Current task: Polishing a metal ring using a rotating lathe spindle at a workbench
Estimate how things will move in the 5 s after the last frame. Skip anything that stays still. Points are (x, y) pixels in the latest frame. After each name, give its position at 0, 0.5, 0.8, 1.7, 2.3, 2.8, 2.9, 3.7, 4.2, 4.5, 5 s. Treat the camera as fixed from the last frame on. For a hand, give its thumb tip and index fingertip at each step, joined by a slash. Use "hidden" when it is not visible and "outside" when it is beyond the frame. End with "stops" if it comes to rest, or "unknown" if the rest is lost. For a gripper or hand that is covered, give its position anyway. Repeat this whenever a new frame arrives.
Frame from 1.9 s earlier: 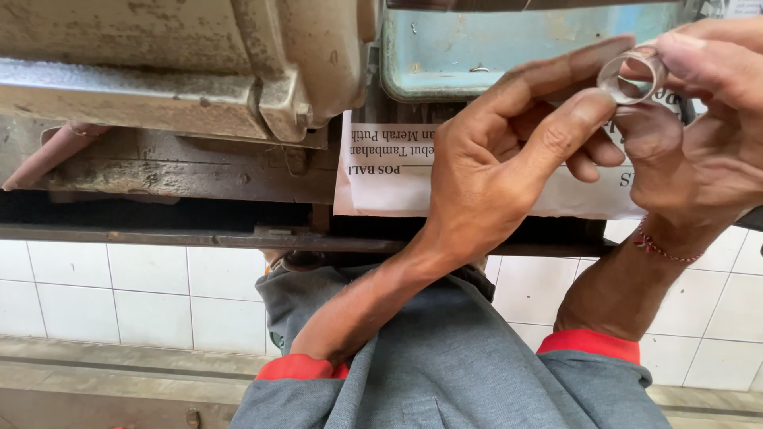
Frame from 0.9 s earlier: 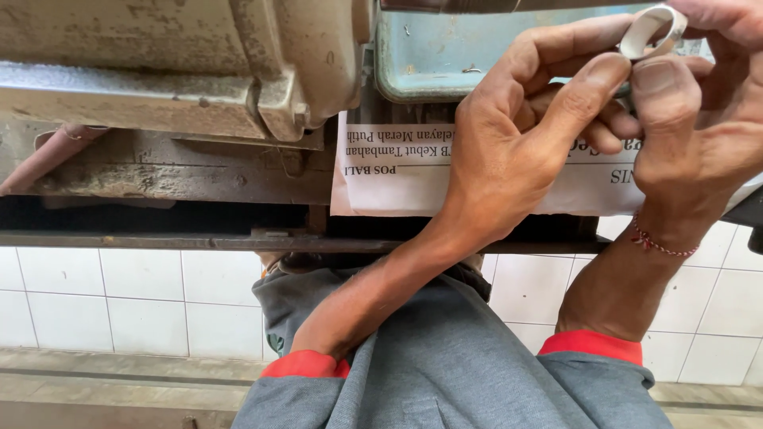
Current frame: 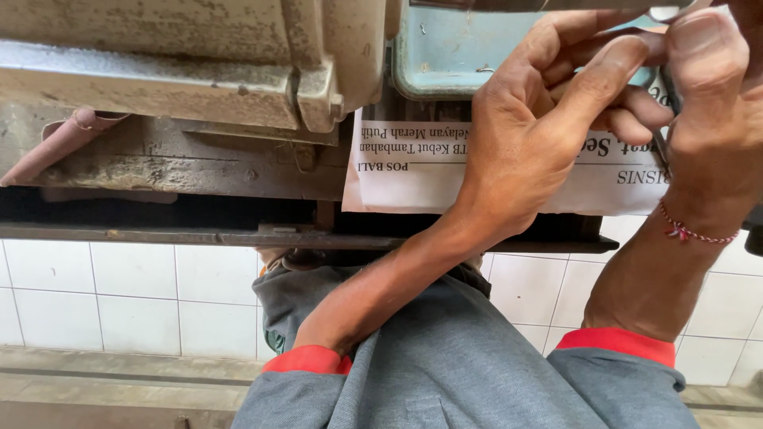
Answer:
patterned silver ring: (675, 8) (632, 13) (623, 15) (605, 15) (609, 20) (607, 18) (604, 19) (594, 18) (591, 16) (592, 17) (607, 21)
left hand: (627, 51)/(633, 13) (586, 57)/(599, 19) (577, 56)/(587, 17) (563, 57)/(573, 22) (581, 57)/(573, 29) (586, 55)/(575, 26) (583, 54)/(576, 22) (581, 52)/(572, 20) (582, 44)/(580, 20) (580, 45)/(586, 20) (587, 38)/(599, 23)
right hand: (706, 20)/(680, 49) (663, 21)/(655, 42) (656, 20)/(637, 46) (637, 13)/(611, 18) (632, 22)/(623, 31) (642, 14)/(601, 50) (642, 10)/(616, 53) (607, 22)/(596, 97) (600, 23)/(513, 37) (597, 17)/(519, 46) (598, 22)/(573, 85)

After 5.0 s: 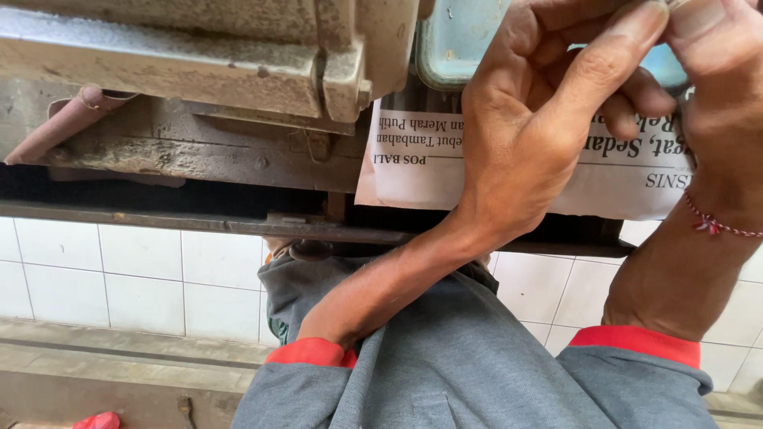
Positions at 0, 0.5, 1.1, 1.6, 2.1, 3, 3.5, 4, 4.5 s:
patterned silver ring: (666, 4) outside outside outside (745, 8) (726, 84) (727, 74) (722, 72) (708, 68)
left hand: (645, 22)/(659, 6) (632, 28)/outside (625, 31)/(618, 3) (635, 31)/(633, 4) (711, 44)/(714, 18) (663, 74)/(675, 20) (653, 72)/(664, 20) (638, 72)/(654, 20) (645, 80)/(659, 28)
right hand: (653, 6)/(616, 77) outside/(679, 34) outside/(642, 68) outside/(649, 89) (734, 45)/(723, 103) (688, 87)/(730, 53) (724, 74)/(735, 42) (720, 72)/(725, 39) (714, 68)/(727, 39)

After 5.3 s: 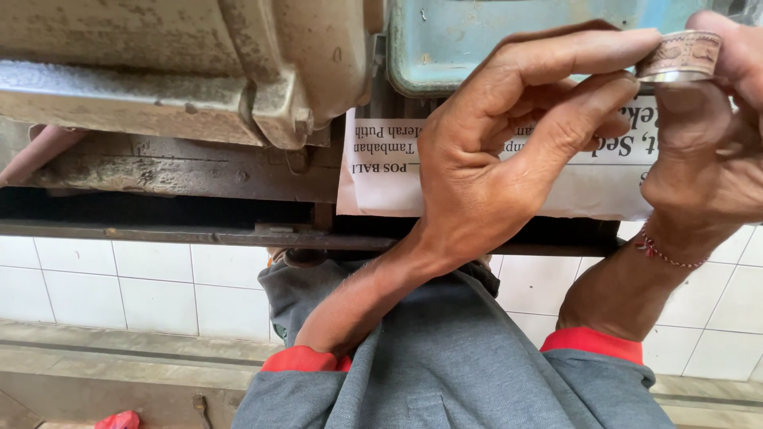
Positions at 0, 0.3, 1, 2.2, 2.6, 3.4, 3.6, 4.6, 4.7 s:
patterned silver ring: (680, 57) (675, 55) (671, 57) (657, 54) (654, 58) (657, 65) (654, 71) (738, 27) (754, 8)
left hand: (615, 97)/(628, 46) (607, 91)/(621, 39) (608, 81)/(624, 31) (597, 82)/(615, 34) (599, 88)/(617, 42) (598, 83)/(627, 35) (603, 88)/(628, 42) (589, 75)/(605, 42) (584, 76)/(600, 45)
right hand: (685, 69)/(701, 29) (675, 63)/(685, 30) (676, 54)/(670, 45) (672, 56)/(674, 43) (667, 63)/(698, 43) (648, 71)/(699, 36) (641, 82)/(692, 39) (707, 43)/outside (723, 29)/outside

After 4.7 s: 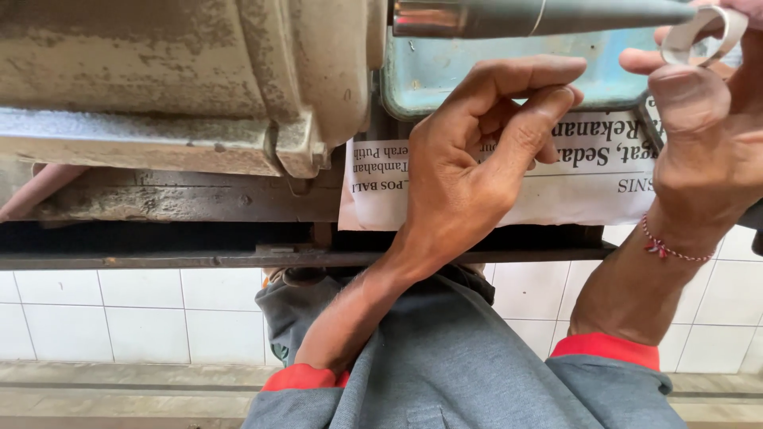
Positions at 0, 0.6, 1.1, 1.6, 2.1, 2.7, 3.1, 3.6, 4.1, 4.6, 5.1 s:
patterned silver ring: (703, 37) (643, 14) (640, 16) (633, 19) (628, 20) (621, 22) (619, 20) (615, 19) (609, 19) stops
left hand: (562, 101)/(574, 74) (572, 80)/(582, 53) (607, 80)/(586, 44) (611, 74)/(590, 37) (612, 77)/(595, 56) (596, 78)/(579, 38) (598, 75)/(581, 30) (596, 73)/(577, 31) (593, 72)/(579, 32) (587, 76)/(570, 33) (589, 75)/(572, 27)
right hand: (680, 55)/(721, 12) (632, 33)/(647, 35) (635, 32)/(631, 55) (645, 50)/(630, 37) (643, 56)/(625, 42) (644, 53)/(673, 65) (657, 59)/(652, 73) (622, 46)/(641, 94) (600, 35)/(604, 109) (604, 45)/(655, 98) (621, 26)/(639, 48)

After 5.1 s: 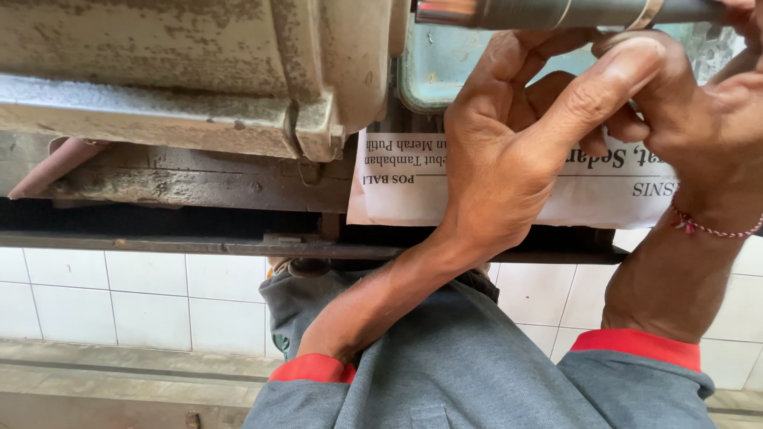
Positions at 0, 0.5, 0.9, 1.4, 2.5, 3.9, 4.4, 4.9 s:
patterned silver ring: (644, 14) (641, 16) (641, 16) (642, 16) (641, 21) (634, 26) (734, 15) (727, 34)
left hand: (630, 70)/(611, 23) (629, 72)/(606, 31) (628, 73)/(604, 31) (627, 74)/(598, 35) (626, 81)/(596, 41) (617, 88)/(596, 35) (623, 92)/(640, 46) (672, 118)/(678, 64)
right hand: (655, 26)/(671, 49) (656, 43)/(631, 37) (657, 44)/(637, 28) (662, 34)/(634, 36) (655, 51)/(639, 27) (638, 40)/(638, 57) (719, 31)/(707, 43) (722, 60)/(700, 57)

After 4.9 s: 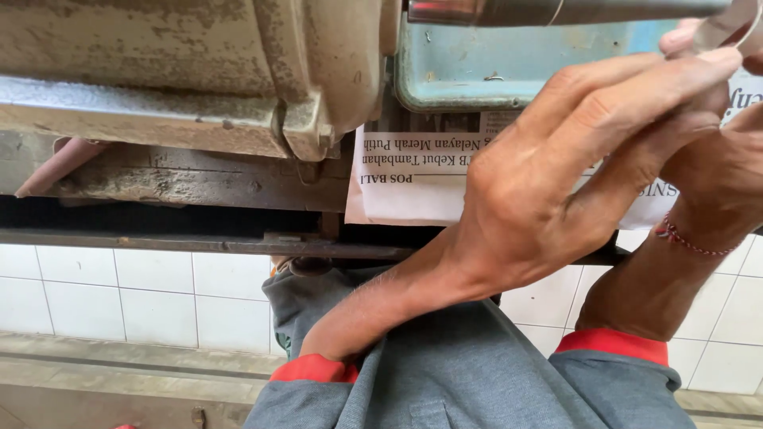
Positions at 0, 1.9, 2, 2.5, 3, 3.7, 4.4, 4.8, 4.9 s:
patterned silver ring: (733, 26) (693, 63) (661, 65) outside outside hidden hidden hidden hidden
left hand: (673, 113)/(681, 57) (598, 93)/(613, 45) (601, 103)/(619, 61) (582, 137)/(613, 113) (569, 148)/(589, 125) stops
right hand: (730, 54)/(707, 51) (715, 86)/(735, 60) (689, 87)/(706, 52) outside outside outside outside outside outside

